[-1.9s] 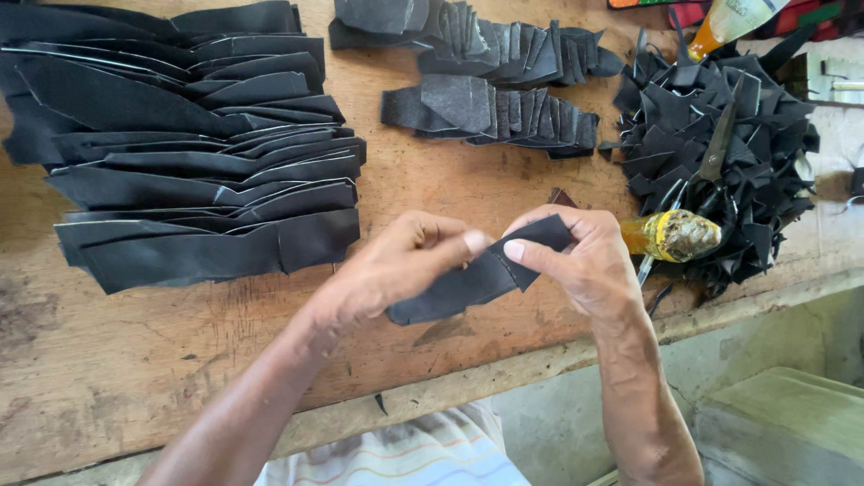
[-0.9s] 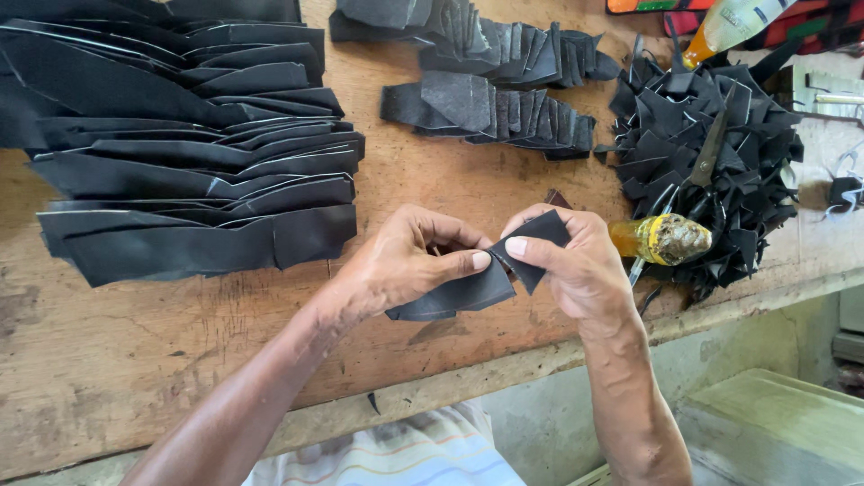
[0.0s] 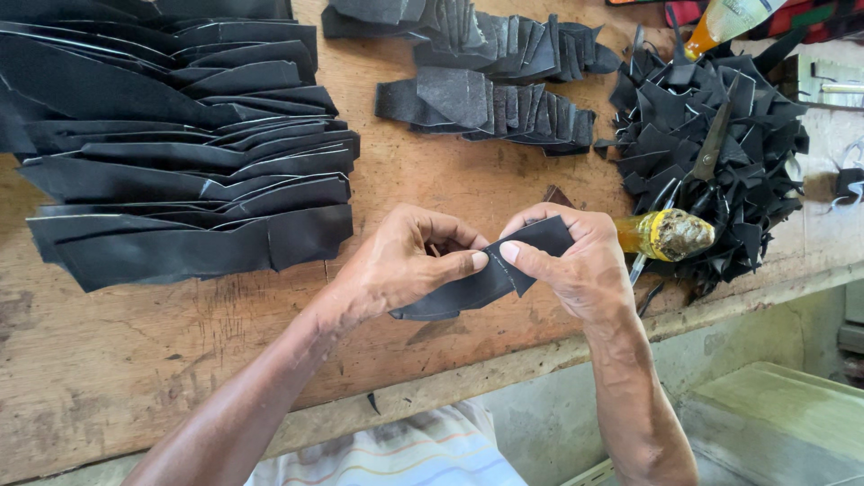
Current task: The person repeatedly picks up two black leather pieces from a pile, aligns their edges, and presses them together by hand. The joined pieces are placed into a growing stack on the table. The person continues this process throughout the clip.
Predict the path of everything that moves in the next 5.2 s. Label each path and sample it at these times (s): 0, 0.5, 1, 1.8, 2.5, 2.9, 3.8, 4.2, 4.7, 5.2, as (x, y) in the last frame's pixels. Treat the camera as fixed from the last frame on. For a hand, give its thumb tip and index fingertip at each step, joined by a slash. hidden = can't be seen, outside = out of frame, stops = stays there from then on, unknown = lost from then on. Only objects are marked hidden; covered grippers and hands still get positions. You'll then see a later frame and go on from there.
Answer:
joined black leather pieces: (483, 278) (480, 280) (481, 276) (476, 277) (505, 257) (491, 250) (490, 245) (490, 244) (492, 240) (487, 233)
left hand: (481, 260)/(487, 258) (480, 261)/(488, 254) (483, 249)/(486, 255) (482, 250)/(481, 258) (472, 247)/(463, 225) (468, 241)/(452, 215) (469, 254)/(458, 198) (466, 252)/(454, 194) (471, 249)/(461, 196) (469, 235)/(464, 207)
right hand: (509, 250)/(509, 236) (502, 252)/(501, 240) (509, 244)/(506, 232) (493, 245)/(491, 235) (505, 245)/(502, 218) (485, 267)/(488, 255) (487, 259)/(485, 232) (484, 258)/(483, 234) (486, 256)/(486, 233) (485, 243)/(485, 223)

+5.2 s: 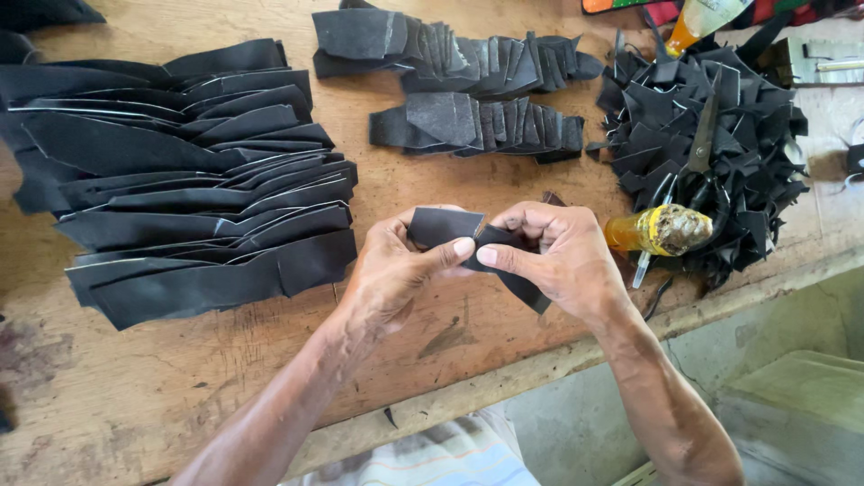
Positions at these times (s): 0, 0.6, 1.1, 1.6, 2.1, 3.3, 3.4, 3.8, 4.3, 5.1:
joined black leather pieces: (487, 244) (485, 245) (481, 245) (479, 240) (479, 240) (477, 268) (476, 267) (475, 266) (482, 247) (485, 247)
left hand: (469, 248)/(463, 221) (465, 239)/(462, 228) (460, 236)/(460, 226) (460, 232)/(458, 219) (461, 232)/(458, 219) (466, 256)/(472, 245) (468, 256)/(474, 247) (469, 248)/(474, 236) (462, 253)/(460, 202) (461, 256)/(456, 220)
right hand: (486, 254)/(484, 234) (488, 250)/(481, 236) (484, 246)/(478, 234) (481, 241)/(477, 231) (481, 240)/(479, 231) (479, 257)/(479, 249) (479, 256)/(480, 249) (484, 252)/(481, 249) (486, 275)/(487, 239) (479, 261)/(476, 237)

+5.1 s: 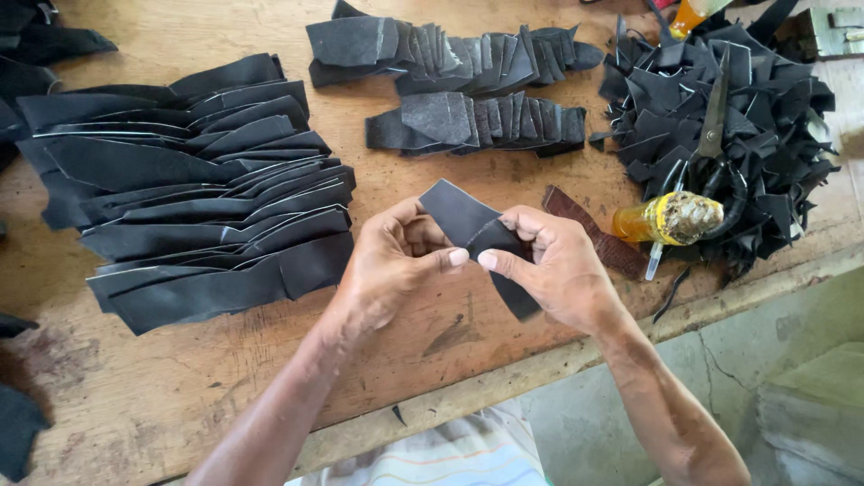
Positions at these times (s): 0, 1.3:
joined black leather pieces: (486, 243) (240, 276)
left hand: (463, 253)/(457, 217) (184, 322)/(168, 346)
right hand: (480, 257)/(478, 234) (316, 264)/(320, 251)

